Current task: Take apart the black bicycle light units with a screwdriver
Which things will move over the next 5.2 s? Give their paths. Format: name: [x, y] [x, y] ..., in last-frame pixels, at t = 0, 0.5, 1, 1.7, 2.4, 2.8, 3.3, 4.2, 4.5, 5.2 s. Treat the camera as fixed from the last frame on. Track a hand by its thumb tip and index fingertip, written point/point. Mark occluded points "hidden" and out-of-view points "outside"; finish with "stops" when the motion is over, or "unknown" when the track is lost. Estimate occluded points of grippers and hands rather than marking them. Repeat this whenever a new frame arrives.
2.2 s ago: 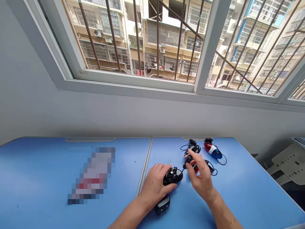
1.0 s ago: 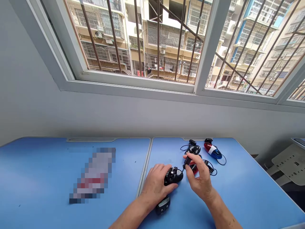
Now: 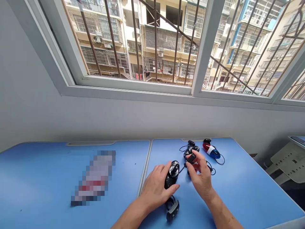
black bicycle light with wired switch: [172, 174] [175, 179] [174, 182] [170, 178] stops
left hand: [140, 183]/[140, 162] [126, 191]/[140, 169] [138, 190]/[143, 167] [139, 185]/[139, 171] [137, 186]/[140, 173] stops
right hand: [155, 163]/[157, 151] [152, 163]/[154, 154] [152, 165]/[154, 154] [155, 164]/[157, 152] [154, 165]/[155, 155] [154, 166]/[155, 156] [154, 166]/[156, 156] [153, 167]/[153, 157] stops

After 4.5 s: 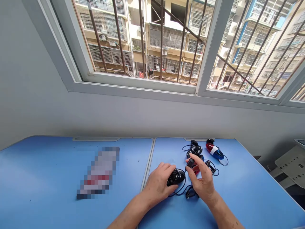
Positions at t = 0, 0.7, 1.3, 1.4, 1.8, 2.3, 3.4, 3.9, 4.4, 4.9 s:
right hand: [156, 166]/[156, 155] [155, 163]/[156, 156] [155, 162]/[152, 150] [153, 162]/[151, 151] [155, 165]/[156, 158] [153, 161]/[155, 154] [154, 164]/[154, 159] [154, 163]/[156, 157] [154, 164]/[156, 158] [156, 165]/[158, 160]

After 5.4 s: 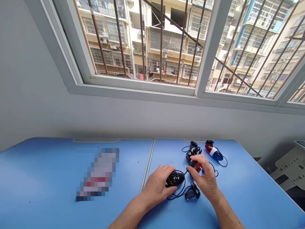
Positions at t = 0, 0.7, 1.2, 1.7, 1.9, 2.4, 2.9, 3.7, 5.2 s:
black-handled screwdriver: [193, 164] [189, 165] [189, 166] [190, 166] [190, 165] [190, 168] [192, 166] [199, 162] [186, 155]
left hand: [139, 186]/[143, 175] [138, 186]/[143, 175] [138, 186]/[143, 175] [139, 186]/[143, 176] [138, 186]/[143, 175] [138, 186]/[142, 175] [139, 186]/[143, 170] [136, 185]/[143, 169] [142, 171]/[144, 177]
right hand: [156, 166]/[156, 159] [156, 169]/[155, 159] [155, 169]/[155, 159] [154, 169]/[154, 158] [156, 168]/[155, 156] [156, 171]/[154, 160] [156, 168]/[156, 156] [158, 161]/[163, 154] [148, 156]/[152, 148]

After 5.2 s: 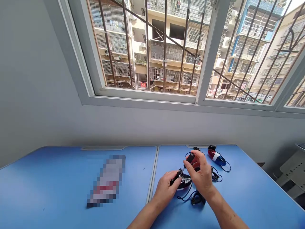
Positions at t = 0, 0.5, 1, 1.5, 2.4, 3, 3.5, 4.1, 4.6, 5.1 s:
left hand: [147, 176]/[149, 182] [149, 182]/[153, 182] [148, 180]/[153, 185] [150, 180]/[152, 187] [150, 190]/[155, 183] stops
right hand: [153, 161]/[157, 153] [153, 167]/[156, 156] [151, 165]/[154, 156] [152, 165]/[155, 157] [154, 165]/[154, 154] [152, 164]/[152, 155] [151, 168]/[151, 156] [152, 167]/[152, 157] [155, 169]/[154, 157] [155, 169]/[155, 157]

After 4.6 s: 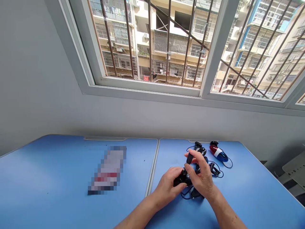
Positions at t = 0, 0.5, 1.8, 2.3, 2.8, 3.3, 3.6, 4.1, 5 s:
black bicycle light with wired switch: [182, 179] [182, 178] [182, 178] [183, 177] [181, 171] [182, 175] [180, 176] [182, 185] [189, 187]
black-handled screwdriver: [189, 159] [190, 159] [191, 160] [193, 159] [208, 150] [226, 165] [235, 175] [242, 209] hidden
black ring mounting clamp: hidden hidden [185, 171] [185, 169] [191, 163] [199, 174] stops
left hand: [150, 184]/[155, 178] [150, 185]/[156, 179] [151, 186]/[156, 178] [150, 185]/[155, 176] [146, 175]/[149, 164] [144, 171]/[146, 161] [143, 171]/[145, 162] [145, 175]/[147, 165] [148, 186]/[154, 174]
right hand: [155, 163]/[155, 151] [155, 163]/[156, 151] [155, 163]/[157, 153] [158, 163]/[159, 152] [170, 149]/[175, 144] [175, 154]/[181, 151] [183, 162]/[190, 162] [187, 188]/[188, 189] [169, 166]/[164, 163]

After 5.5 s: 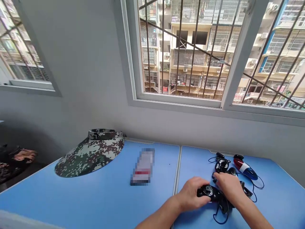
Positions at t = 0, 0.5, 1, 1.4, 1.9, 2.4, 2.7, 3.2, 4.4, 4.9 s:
black bicycle light with wired switch: [208, 193] [209, 198] [203, 199] [204, 199] [205, 197] [215, 213] [216, 211] [213, 193] [207, 206] [213, 202]
black ring mounting clamp: [215, 179] [212, 177] [180, 159] [180, 157] [180, 157] [182, 163] stops
left hand: [174, 200]/[177, 185] [171, 199]/[177, 187] [170, 206]/[176, 188] [174, 210]/[177, 192] [173, 205]/[178, 192] [170, 195]/[175, 183] [170, 198]/[174, 182] [174, 190]/[174, 173] [168, 189]/[171, 180] [168, 191]/[173, 179]
right hand: [186, 179]/[181, 179] [182, 178]/[175, 176] [155, 158]/[150, 158] [158, 155]/[153, 156] [151, 154]/[149, 157] [184, 195]/[179, 177] [190, 208]/[183, 187] [190, 182]/[183, 167] [226, 214]/[225, 203] [253, 207]/[246, 199]

